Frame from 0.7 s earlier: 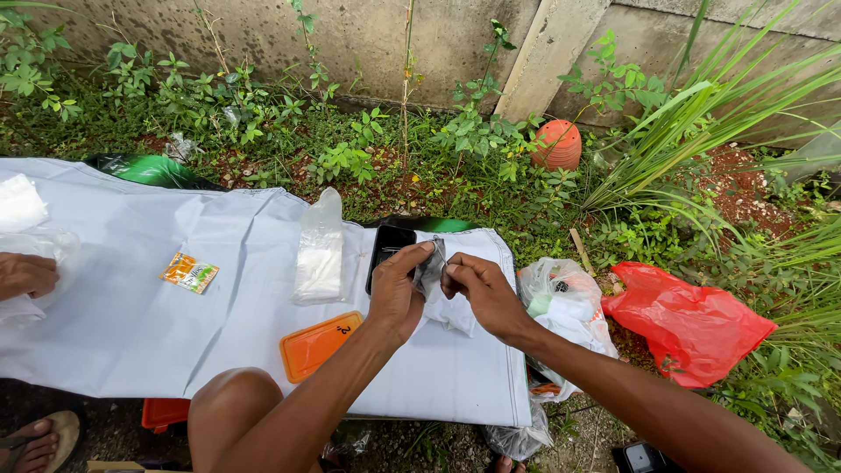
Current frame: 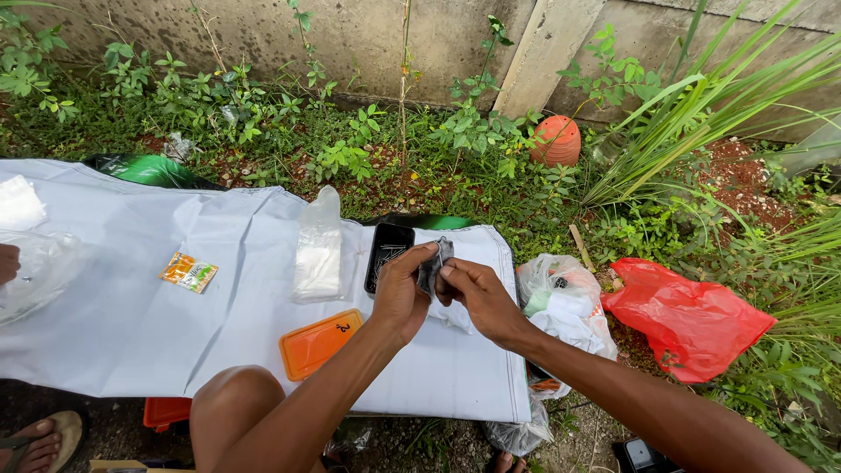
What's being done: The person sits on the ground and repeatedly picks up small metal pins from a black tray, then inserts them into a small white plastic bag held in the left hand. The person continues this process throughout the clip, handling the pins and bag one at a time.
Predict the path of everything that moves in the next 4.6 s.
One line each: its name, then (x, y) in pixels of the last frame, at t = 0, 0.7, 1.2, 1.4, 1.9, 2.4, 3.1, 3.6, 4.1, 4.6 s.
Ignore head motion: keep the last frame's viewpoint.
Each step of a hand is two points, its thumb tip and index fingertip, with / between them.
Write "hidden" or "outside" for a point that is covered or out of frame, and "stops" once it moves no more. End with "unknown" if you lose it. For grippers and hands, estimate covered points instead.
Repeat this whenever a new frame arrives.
left hand: (438, 249)/(441, 246) (436, 252)/(433, 258) (445, 257)/(443, 266) (444, 251)/(445, 255) (437, 254)/(436, 259) (443, 258)/(440, 266) (436, 250)/(434, 257) (441, 251)/(438, 254) stops
right hand: (443, 269)/(437, 288) (438, 265)/(446, 285) (449, 263)/(453, 288) (447, 265)/(448, 294) (446, 270)/(455, 298) (443, 272)/(454, 293) (437, 274)/(447, 296) (440, 265)/(450, 286) stops

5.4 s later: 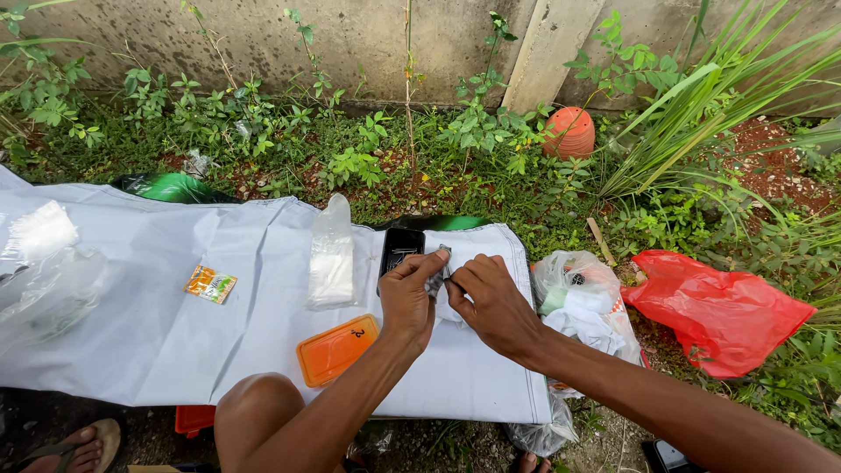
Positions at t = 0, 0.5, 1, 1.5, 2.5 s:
small plastic bag of pins: (438, 272) (444, 272) (458, 275) (442, 275) (441, 277)
left hand: (450, 255)/(443, 266) (455, 251)/(449, 250) (468, 262)/(463, 249) (465, 262)/(467, 255) (460, 261)/(463, 261)
right hand: (446, 281)/(456, 297) (465, 272)/(475, 285) (471, 239)/(463, 238) (464, 247)/(464, 246) (471, 232)/(477, 238)

